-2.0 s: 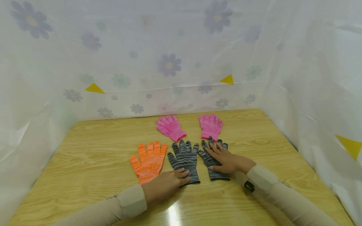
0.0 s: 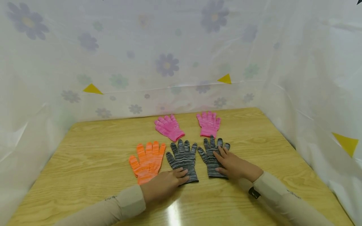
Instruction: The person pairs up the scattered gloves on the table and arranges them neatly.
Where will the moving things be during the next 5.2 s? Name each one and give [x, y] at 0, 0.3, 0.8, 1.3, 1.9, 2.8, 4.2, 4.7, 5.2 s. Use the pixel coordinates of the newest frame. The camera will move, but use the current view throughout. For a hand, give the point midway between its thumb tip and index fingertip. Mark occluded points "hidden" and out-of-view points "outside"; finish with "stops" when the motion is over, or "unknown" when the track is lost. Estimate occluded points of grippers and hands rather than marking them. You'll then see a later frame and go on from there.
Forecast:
right hand: [216, 160] [215, 162] [216, 154] [213, 149] [218, 138] [209, 150] [203, 157] stops

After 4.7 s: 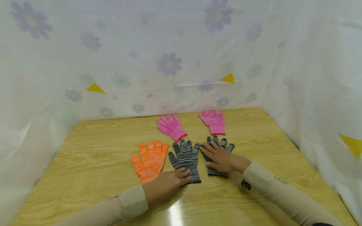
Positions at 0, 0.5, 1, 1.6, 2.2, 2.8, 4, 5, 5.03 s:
grey striped knit glove: [218, 156] [218, 156] [217, 155] [217, 156] [217, 156] [217, 155] [216, 148] [187, 155] [187, 156]
right hand: [204, 157] [206, 156] [213, 160] [217, 160] [216, 162] [223, 174] [229, 157] [199, 161] [198, 164]

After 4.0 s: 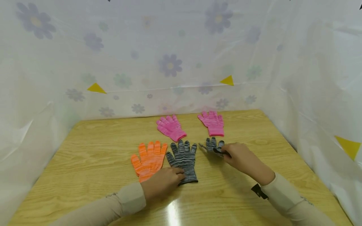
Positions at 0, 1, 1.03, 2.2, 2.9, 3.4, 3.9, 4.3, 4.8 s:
grey striped knit glove: [214, 148] [186, 155] [186, 156] [185, 159] stops
right hand: [227, 157] [198, 161] [197, 164] [191, 178] [195, 179] [196, 179] [198, 182] [193, 164] [199, 145]

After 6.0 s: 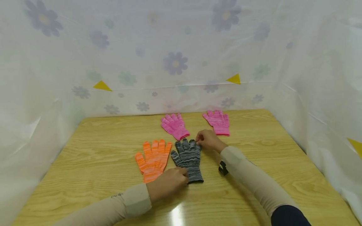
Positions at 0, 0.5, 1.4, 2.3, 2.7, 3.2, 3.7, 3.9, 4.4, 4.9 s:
left hand: [185, 184] [195, 178] stops
right hand: [199, 142] [202, 143] [195, 140] [194, 138] [188, 138] [186, 138] [186, 136] [184, 137] [178, 144] [177, 144]

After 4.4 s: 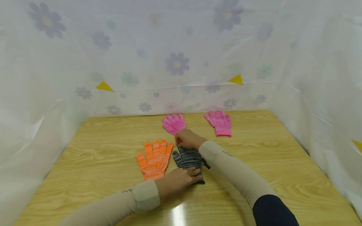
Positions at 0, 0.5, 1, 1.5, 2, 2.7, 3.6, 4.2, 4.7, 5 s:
left hand: [198, 180] [198, 179] [198, 180] [198, 180] [198, 180] [192, 172] [185, 169] [186, 170] stops
right hand: [179, 145] [178, 145] [180, 142] [174, 154] [174, 150] [180, 149] [194, 165] [192, 166] unknown

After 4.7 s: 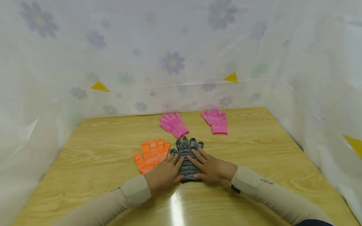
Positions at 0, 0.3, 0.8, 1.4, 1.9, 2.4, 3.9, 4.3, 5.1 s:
pink knit glove: [174, 125] [174, 125] [174, 125] [174, 125] [174, 124] [174, 123] [178, 117] [181, 116] hidden
left hand: [185, 167] [185, 168] [185, 167] [180, 135] [182, 133] [180, 134] [179, 117] [181, 115] unknown

